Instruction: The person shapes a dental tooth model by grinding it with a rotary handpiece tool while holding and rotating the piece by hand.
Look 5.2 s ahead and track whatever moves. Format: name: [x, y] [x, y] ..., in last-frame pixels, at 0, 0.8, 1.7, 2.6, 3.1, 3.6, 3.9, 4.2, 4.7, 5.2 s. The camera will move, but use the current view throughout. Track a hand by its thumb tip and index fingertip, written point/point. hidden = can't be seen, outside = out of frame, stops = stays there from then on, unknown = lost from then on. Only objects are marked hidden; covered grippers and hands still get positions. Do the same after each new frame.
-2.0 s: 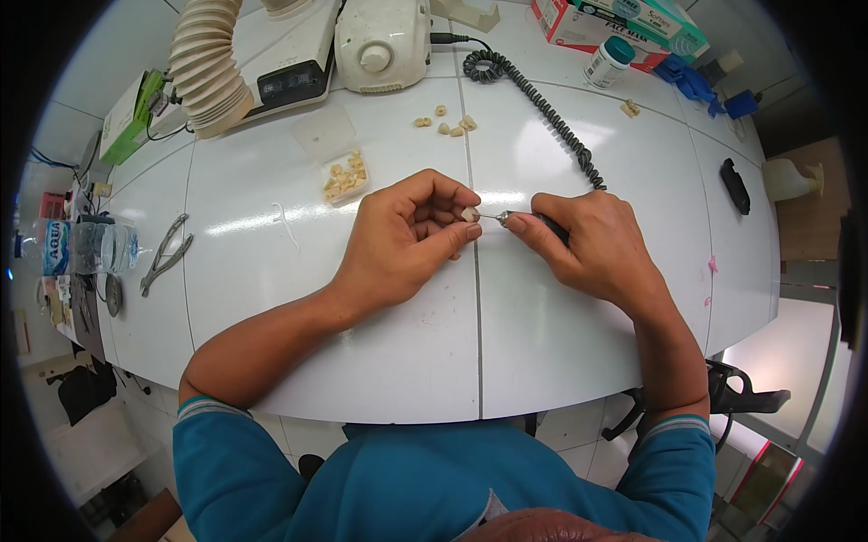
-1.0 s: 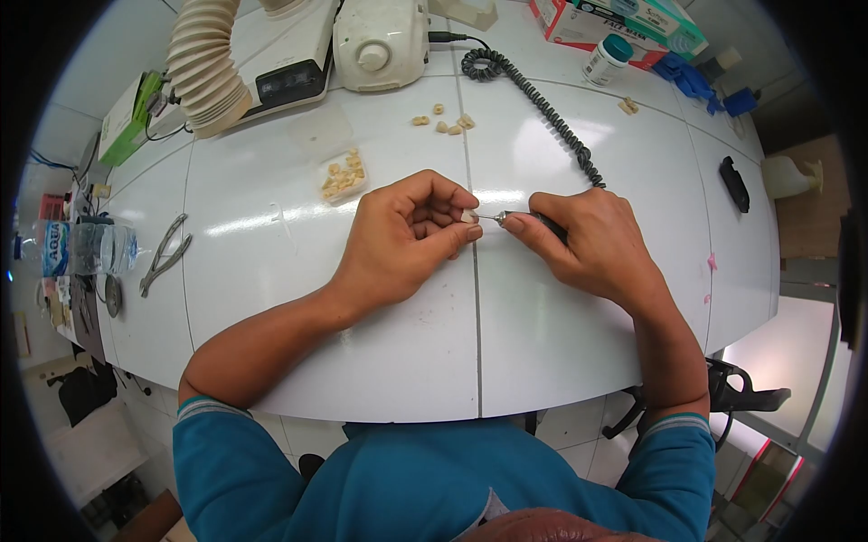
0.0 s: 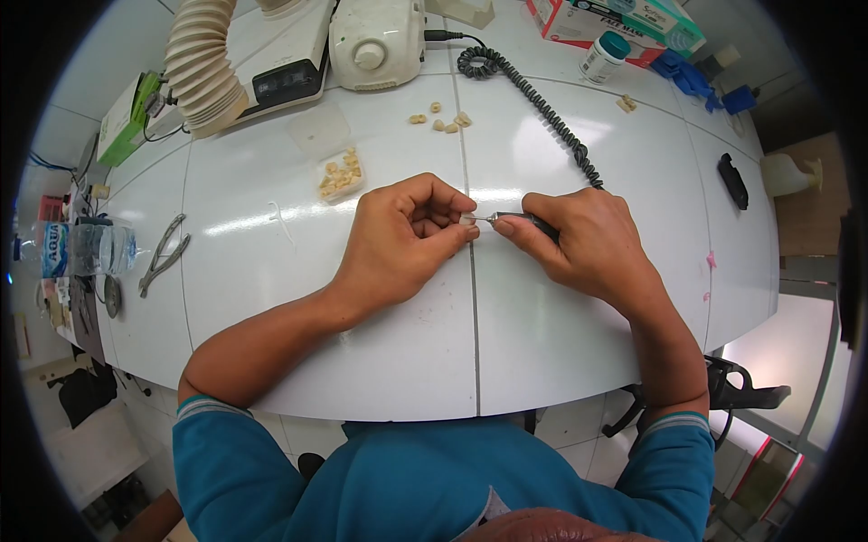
small ivory tooth model: [468, 218] [469, 221] [466, 216] [462, 208] [463, 213] [460, 217] [460, 217] [461, 216] [462, 214] [453, 195]
left hand: [472, 232]/[464, 214] [475, 233]/[465, 217] [469, 228]/[465, 213] [466, 220]/[465, 198] [470, 227]/[460, 207] [466, 233]/[449, 214] [468, 234]/[447, 222] [467, 235]/[447, 217] [468, 230]/[448, 211] [451, 205]/[455, 184]

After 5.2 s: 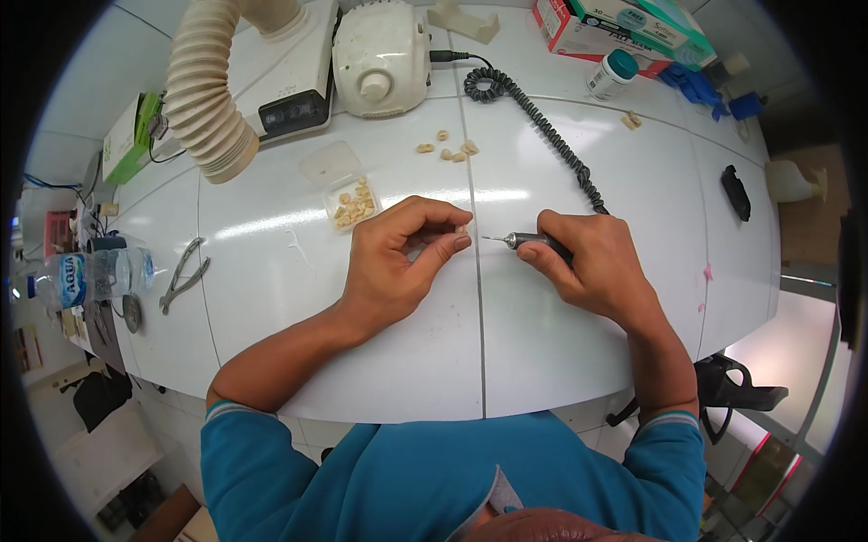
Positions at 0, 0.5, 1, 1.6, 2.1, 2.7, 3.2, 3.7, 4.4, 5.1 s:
left hand: [460, 239]/[463, 219] [461, 245]/[464, 226] [463, 247]/[466, 230] stops

